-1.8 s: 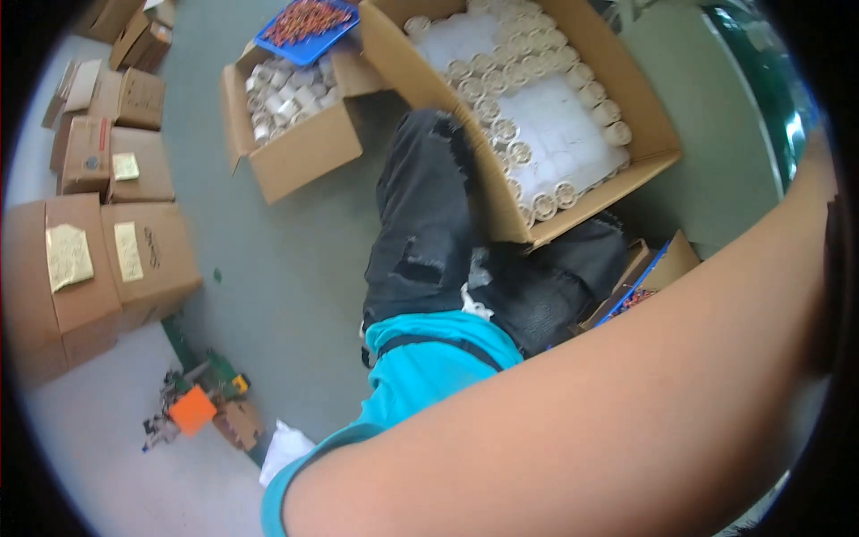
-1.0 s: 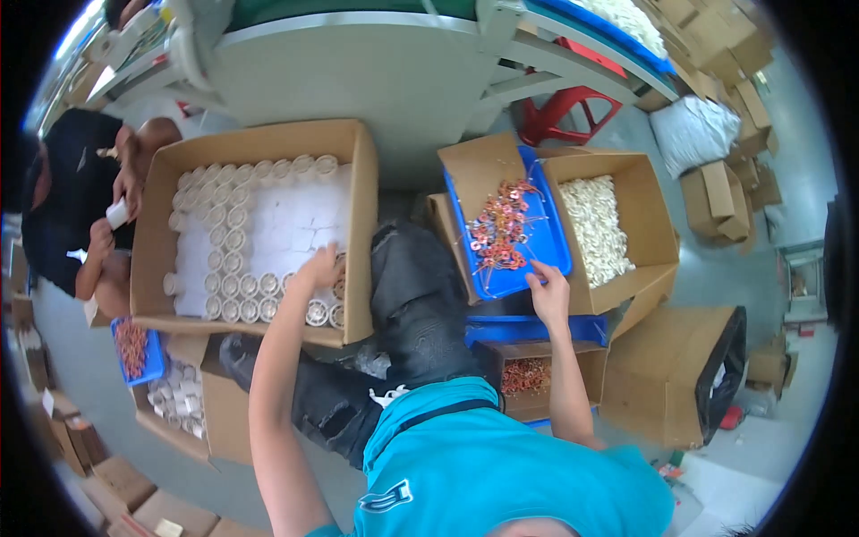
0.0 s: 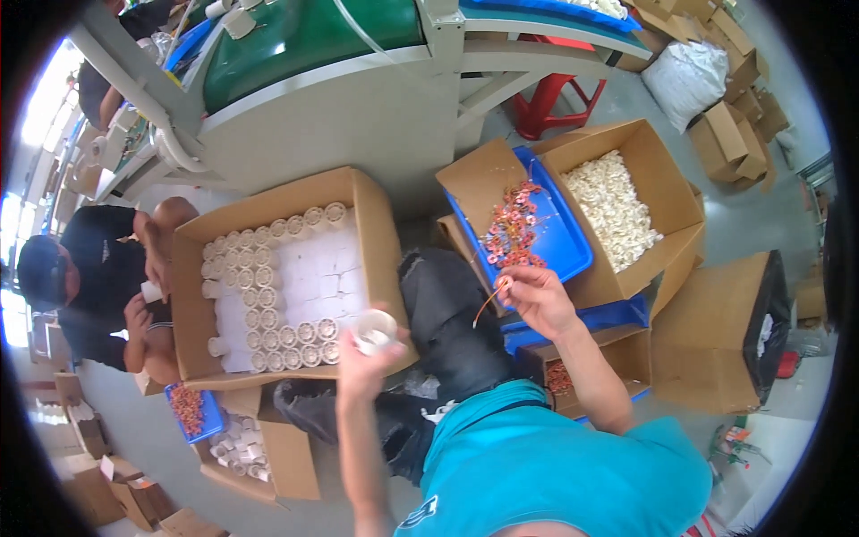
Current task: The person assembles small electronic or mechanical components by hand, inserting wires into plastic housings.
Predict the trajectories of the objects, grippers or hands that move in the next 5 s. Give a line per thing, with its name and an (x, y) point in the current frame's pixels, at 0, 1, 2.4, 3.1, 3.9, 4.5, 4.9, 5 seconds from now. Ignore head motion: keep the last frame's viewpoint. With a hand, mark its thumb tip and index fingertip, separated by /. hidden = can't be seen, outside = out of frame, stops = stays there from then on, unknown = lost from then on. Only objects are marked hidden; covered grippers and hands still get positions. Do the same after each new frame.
white cylindrical plastic housing: (373, 330) (387, 395) (412, 393) (416, 395) (427, 388) (239, 110) (214, 60) (214, 56)
small red component with orange wire: (502, 285) (446, 358) (413, 381) (413, 381) (419, 377) (240, 119) hidden hidden
left hand: (400, 347)/(382, 306) (425, 376)/(394, 361) (432, 377)/(409, 357) (429, 373)/(408, 356) (431, 367)/(413, 350) (266, 125)/(232, 103) (241, 62)/(198, 59) (249, 63)/(207, 54)
right hand: (518, 285)/(506, 266) (458, 359)/(448, 347) (422, 384)/(410, 372) (419, 387)/(410, 374) (424, 376)/(411, 370) (540, 263)/(541, 254) (534, 285)/(537, 272) (536, 283)/(536, 270)

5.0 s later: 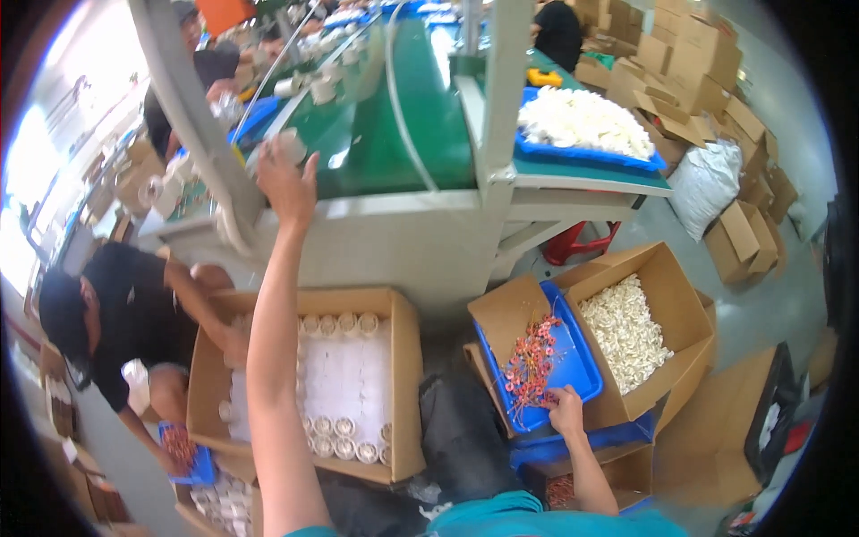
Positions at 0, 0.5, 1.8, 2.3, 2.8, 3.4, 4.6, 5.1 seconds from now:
white cylindrical plastic housing: (287, 146) hidden (318, 112) stops
white cylindrical plastic housing: hidden hidden (423, 481) (418, 493) (402, 463) (403, 464) (417, 474) (423, 478)
small red component with orange wire: (548, 399) (571, 377) (451, 461) (451, 447) (463, 455) (428, 466) (415, 473) (421, 475)
left hand: (315, 159)/(278, 137) (398, 443)/(398, 404) (441, 492)/(417, 463) (437, 497)/(422, 470) (414, 463)/(385, 439) (414, 464)/(387, 443) (427, 467)/(411, 452) (432, 468)/(416, 456)
right hand: (547, 403)/(549, 391) (574, 376)/(567, 365) (460, 461)/(446, 454) (459, 449)/(453, 441) (471, 455)/(468, 447) (449, 474)/(437, 467) (420, 480)/(416, 468) (423, 479)/(419, 472)

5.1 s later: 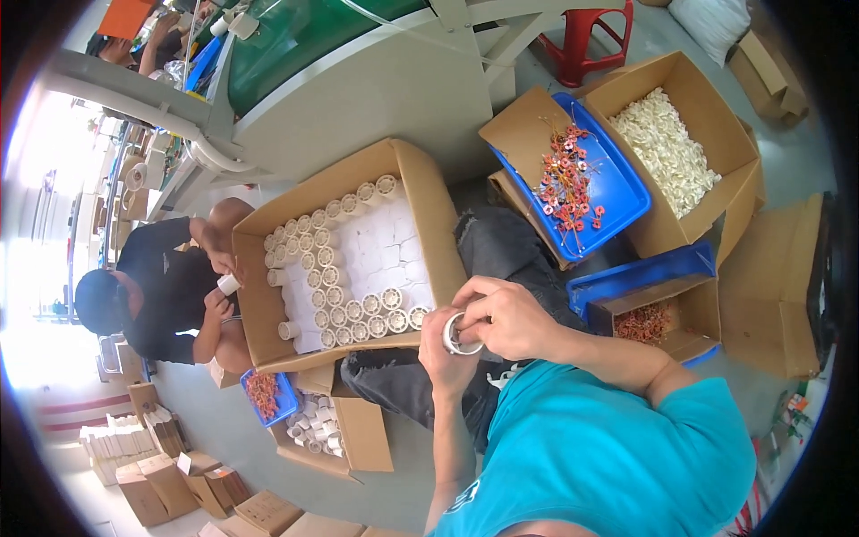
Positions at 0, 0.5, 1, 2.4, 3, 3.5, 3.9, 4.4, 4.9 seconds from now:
white cylindrical plastic housing: (463, 334) (476, 322) (273, 108) (235, 33) stops
white cylindrical plastic housing: hidden hidden hidden hidden (481, 313) (473, 348) (452, 326) (451, 310) (458, 312)
small red component with orange wire: (463, 333) (477, 323) (275, 109) hidden hidden hidden hidden hidden hidden
small red component with orange wire: hidden hidden hidden (634, 166) (549, 212) (516, 274) (523, 262) (499, 303) (485, 311)
left hand: (478, 323)/(454, 311) (492, 317)/(470, 299) (302, 108)/(256, 98) (447, 314)/(449, 290) (506, 319)/(485, 293) (503, 356)/(483, 329) (483, 327)/(455, 306) (467, 308)/(432, 289) (466, 311)/(438, 288)
right hand: (467, 336)/(460, 330) (480, 323)/(473, 315) (598, 206)/(599, 193) (627, 170)/(627, 162) (552, 228)/(548, 217) (521, 285)/(513, 270) (524, 278)/(517, 259) (504, 313)/(497, 295) (484, 324)/(479, 308)

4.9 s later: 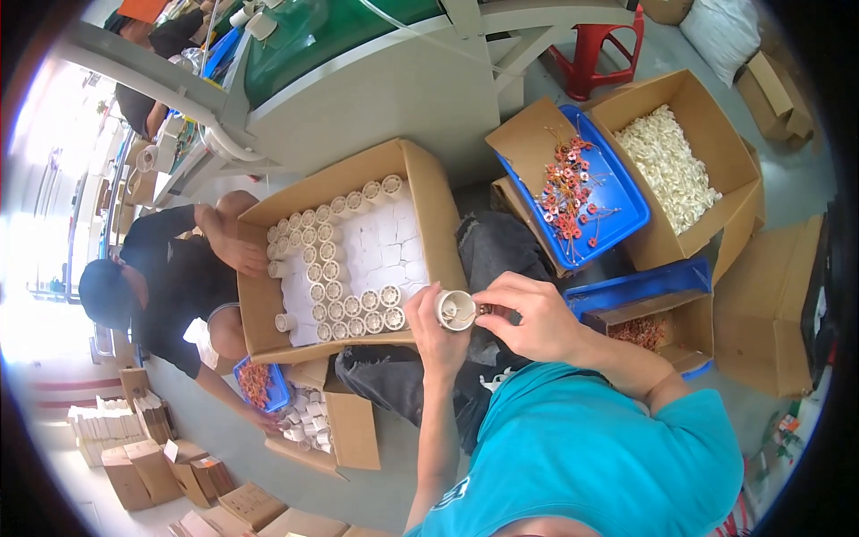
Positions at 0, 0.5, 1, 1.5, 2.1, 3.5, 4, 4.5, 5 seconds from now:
white cylindrical plastic housing: (456, 310) (465, 318) (463, 321) (476, 311) (267, 66) (260, 40) stops
white cylindrical plastic housing: (392, 185) (392, 185) (392, 185) (392, 185) (392, 185) (378, 187) (414, 223) (462, 316) (456, 338)
small red component with orange wire: (483, 309) (465, 318) (463, 321) (476, 311) hidden hidden hidden hidden hidden
small red component with orange wire: hidden hidden hidden hidden hidden hidden (608, 188) (562, 220) (518, 344)
left hand: (465, 310)/(438, 285) (478, 312)/(459, 292) (477, 315)/(457, 297) (487, 310)/(468, 288) (289, 65)/(251, 58) (405, 188)/(396, 181) (416, 242)/(408, 224) (486, 328)/(471, 294) (453, 362)/(469, 319)
right hand: (482, 321)/(478, 305) (470, 322)/(461, 311) (468, 324)/(460, 315) (478, 313)/(469, 302) (603, 234)/(605, 221) (593, 201)/(596, 193) (609, 190)/(605, 178) (567, 225)/(561, 218) (517, 373)/(490, 370)

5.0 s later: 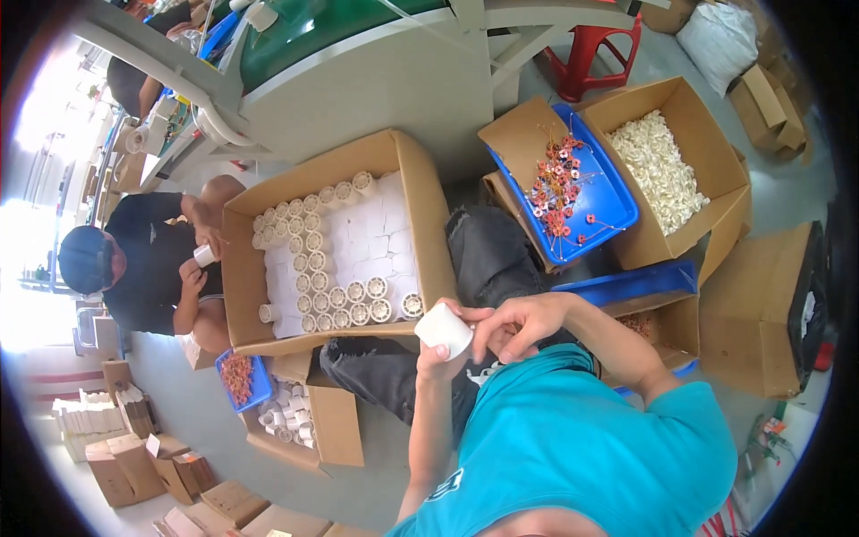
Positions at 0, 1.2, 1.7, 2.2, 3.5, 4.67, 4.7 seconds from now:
white cylindrical plastic housing: (443, 330) (417, 330) (437, 319) (447, 321) (462, 318) (246, 31) (257, 25)
small red component with orange wire: (507, 336) (501, 266) (469, 307) (447, 320) (462, 318) hidden hidden
left hand: (442, 353)/(458, 310) (444, 324)/(406, 309) (454, 316)/(424, 298) (463, 314)/(437, 295) (476, 315)/(461, 298) (266, 38)/(224, 37) (281, 29)/(239, 25)
right hand: (506, 365)/(479, 362) (500, 283)/(494, 264) (473, 315)/(466, 301) (462, 325)/(453, 309) (472, 317)/(457, 313) (586, 238)/(589, 231) (593, 238)/(596, 232)

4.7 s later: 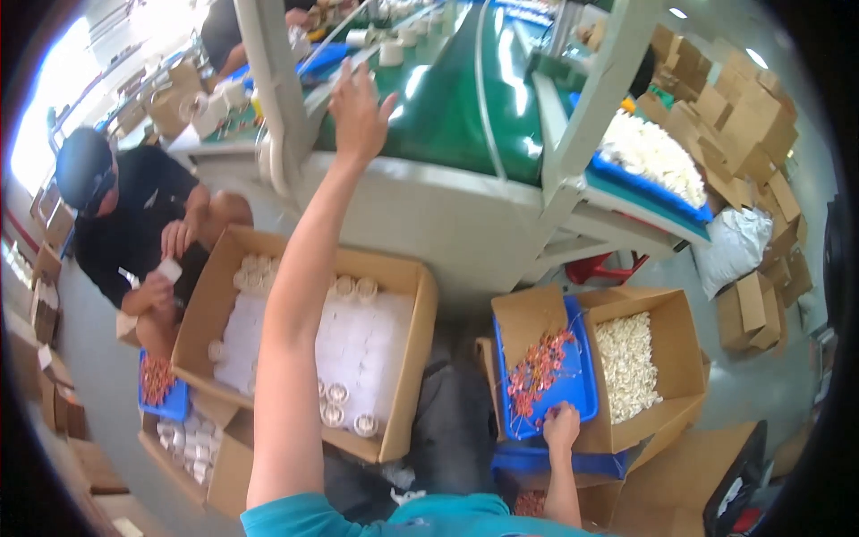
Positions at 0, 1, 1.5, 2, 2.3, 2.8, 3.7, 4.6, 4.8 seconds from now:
white cylindrical plastic housing: (366, 289) (373, 305) (400, 475) (392, 476) (384, 462) (389, 467) (413, 472) (399, 411) (367, 256)
small red component with orange wire: (545, 419) (552, 414) (436, 443) (458, 435) (449, 463) (431, 467) (411, 470) (392, 408) (365, 255)
left hand: (378, 99)/(346, 67) (380, 319)/(365, 290) (419, 480)/(403, 448) (415, 484)/(396, 455) (402, 453)/(375, 438) (409, 458)/(385, 442) (425, 465)/(419, 448) (410, 420)/(395, 385) (385, 276)/(366, 232)
right hand: (547, 414)/(552, 409) (546, 414)/(547, 410) (448, 444)/(433, 432) (459, 441)/(459, 429) (452, 469)/(452, 456) (434, 474)/(432, 460) (417, 475)/(413, 464) (480, 423)/(481, 408) (537, 410)/(539, 400)

